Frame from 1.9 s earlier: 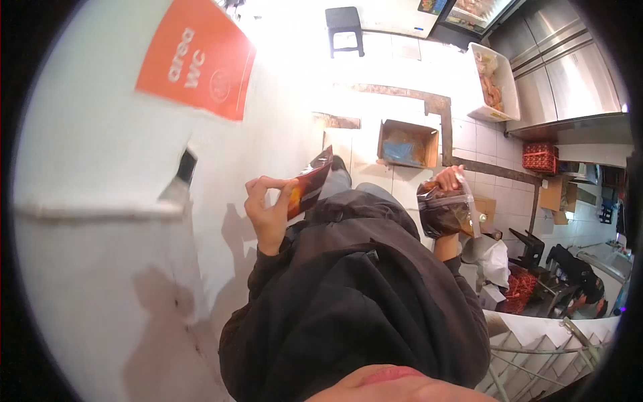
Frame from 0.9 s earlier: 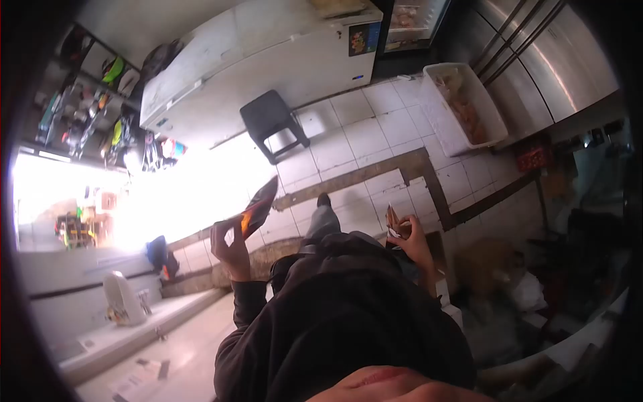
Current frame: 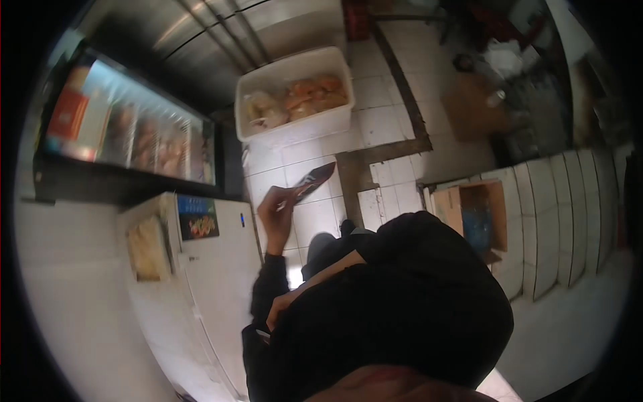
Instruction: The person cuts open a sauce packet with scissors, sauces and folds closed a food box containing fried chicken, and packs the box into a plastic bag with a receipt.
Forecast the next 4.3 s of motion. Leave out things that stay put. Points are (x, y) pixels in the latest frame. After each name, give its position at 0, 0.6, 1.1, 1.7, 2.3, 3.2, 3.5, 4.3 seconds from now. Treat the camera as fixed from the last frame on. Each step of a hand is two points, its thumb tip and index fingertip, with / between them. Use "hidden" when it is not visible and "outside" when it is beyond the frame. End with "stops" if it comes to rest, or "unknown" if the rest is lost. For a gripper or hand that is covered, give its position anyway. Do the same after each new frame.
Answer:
clear sauce pouch with orange-red sauce: (312, 182) (347, 81) (425, 37) outside outside outside outside outside
clear sauce pouch with dark brown sauce: (304, 246) (242, 87) (344, 1) outside outside outside outside outside
left hand: (295, 194)/(292, 194) (374, 88)/(374, 88) (436, 35)/(433, 37) outside outside outside outside outside
right hand: (287, 339)/(274, 340) (253, 87)/(248, 90) (368, 9)/(361, 1) (461, 3)/(460, 3) outside outside outside outside

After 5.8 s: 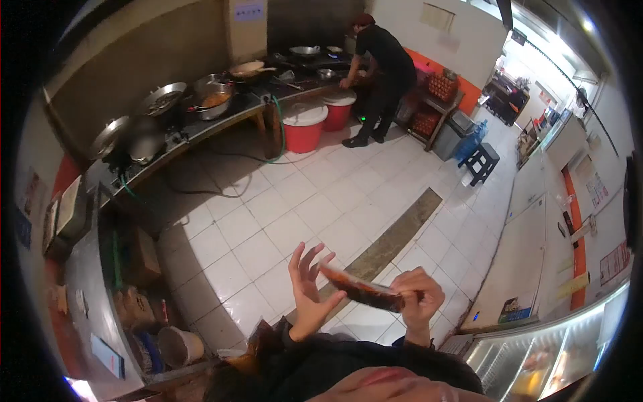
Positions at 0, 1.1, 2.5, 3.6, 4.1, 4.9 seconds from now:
clear sauce pouch with orange-red sauce: (364, 290) (355, 69) (321, 54) (319, 65) (304, 100) (215, 289)
clear sauce pouch with dark brown sauce: (257, 349) (321, 76) (321, 43) (350, 66) (350, 95) (299, 277)
black-handled scissors: hidden hidden hidden (319, 60) (290, 91) (193, 258)
left hand: (354, 296)/(311, 244) (356, 74)/(354, 71) (321, 52)/(320, 53) (320, 65)/(317, 64) (303, 100)/(302, 101) (212, 290)/(208, 293)
right hand: (400, 287)/(400, 287) (359, 63)/(360, 64) (342, 80)/(342, 78) (331, 58)/(321, 61) (304, 85)/(290, 89) (201, 233)/(192, 245)

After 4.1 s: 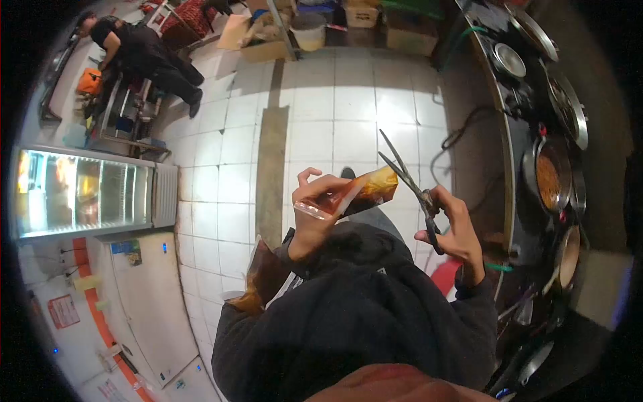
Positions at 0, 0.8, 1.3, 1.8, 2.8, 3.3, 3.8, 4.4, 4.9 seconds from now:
clear sauce pouch with orange-red sauce: (354, 195) (203, 10) outside outside outside (254, 25) (397, 173) (488, 312) (490, 343)
clear sauce pouch with dark brown sauce: (259, 277) (157, 44) (175, 2) outside outside outside (398, 49) (503, 257) (509, 331)
black-handled scissors: (419, 196) outside outside outside (257, 25) (287, 127) (251, 196) (433, 346) (495, 348)
left hand: (356, 194)/(352, 185) (205, 9)/(204, 6) outside outside outside (261, 22)/(265, 19) (395, 166)/(404, 171) (488, 310)/(491, 309) (490, 341)/(492, 340)
right hand: (411, 238)/(432, 207) outside outside outside (243, 29)/(247, 30) (276, 128)/(276, 134) (260, 189)/(248, 194) (426, 344)/(428, 346) (489, 346)/(492, 347)

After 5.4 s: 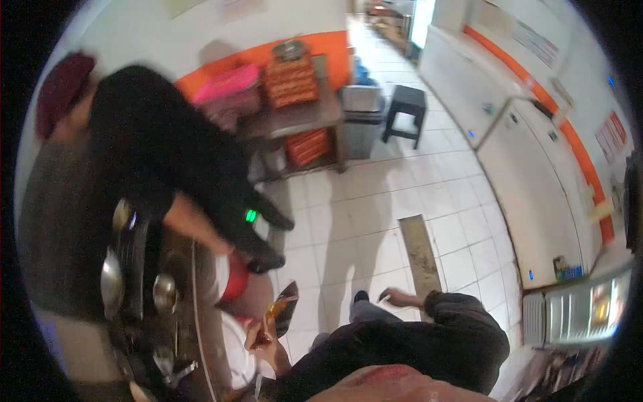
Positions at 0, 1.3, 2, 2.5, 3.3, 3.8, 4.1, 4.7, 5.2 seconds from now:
clear sauce pouch with orange-red sauce: (280, 312) (462, 58) (442, 29) (411, 18) outside (320, 0) (300, 1) (272, 6) (260, 11)
clear sauce pouch with dark brown sauce: hidden (443, 55) (436, 30) (416, 18) (371, 0) (335, 1) (317, 4) (286, 8) (273, 11)
left hand: (268, 319)/(267, 323) (462, 56)/(461, 57) (441, 28)/(440, 28) (410, 17)/(410, 17) outside outside/(318, 1) (299, 0)/(299, 1) (271, 6)/(271, 7) (259, 10)/(259, 11)
right hand: (383, 302)/(378, 302) (485, 131)/(484, 131) (472, 92)/(472, 93) (426, 33)/(423, 33) (373, 6)/(372, 7) (339, 3)/(338, 5) (322, 3)/(321, 5) (289, 6)/(288, 8) (272, 10)/(273, 12)

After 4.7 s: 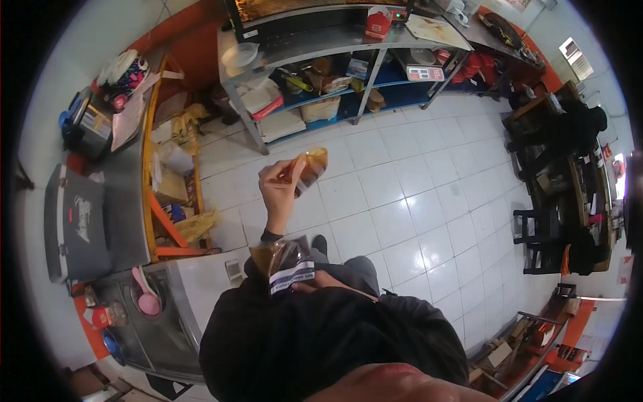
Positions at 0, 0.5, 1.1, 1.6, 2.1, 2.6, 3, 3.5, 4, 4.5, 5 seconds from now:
clear sauce pouch with orange-red sauce: (305, 171) (297, 111) (273, 79) (266, 93) (259, 149) (257, 149) (265, 92) (337, 23) outside outside outside
clear sauce pouch with dark brown sauce: (286, 265) (377, 160) (343, 114) (298, 88) (268, 88) (271, 75) hidden hidden hidden hidden hidden
left hand: (301, 165)/(296, 166) (293, 104)/(288, 107) (269, 77)/(264, 78) (268, 94)/(264, 93) (262, 148)/(259, 147) (262, 148)/(256, 148) (271, 93)/(263, 90) (344, 29)/(338, 22) (409, 2)/(407, 1) outside outside
right hand: (299, 284)/(295, 279) (384, 157)/(380, 160) (355, 121)/(354, 116) (307, 85)/(306, 87) (280, 87)/(273, 85) (280, 74)/(278, 72) (296, 97)/(292, 94) (328, 47)/(335, 37) (395, 15)/(398, 11) (409, 3)/(411, 0) (414, 1)/outside

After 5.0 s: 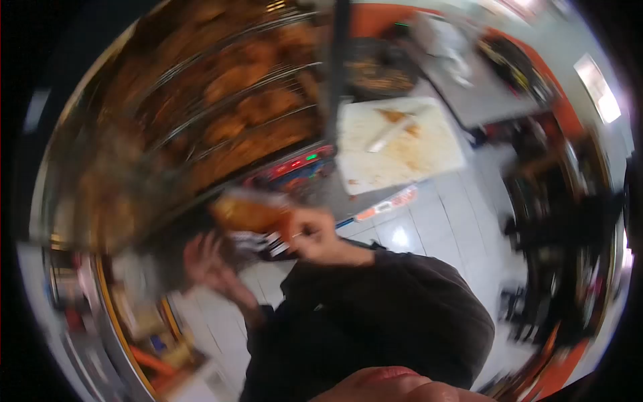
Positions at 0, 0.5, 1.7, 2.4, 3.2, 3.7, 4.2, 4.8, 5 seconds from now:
clear sauce pouch with orange-red sauce: (256, 223) (298, 216) (254, 196) (252, 202) (250, 206) (249, 211) (262, 202) (244, 196) (258, 185)
left hand: (227, 269)/(197, 246) (290, 241)/(264, 221) (250, 207)/(253, 198) (246, 216)/(255, 202) (250, 218)/(264, 200) (249, 221)/(263, 204) (261, 213)/(274, 195) (243, 208)/(257, 191) (254, 197)/(272, 181)
right hand: (286, 236)/(283, 237) (318, 215)/(311, 188) (241, 189)/(240, 185) (239, 196)/(240, 193) (233, 205)/(234, 203) (235, 210)/(239, 205) (247, 201)/(253, 190) (225, 196)/(230, 191) (241, 180)/(246, 175)

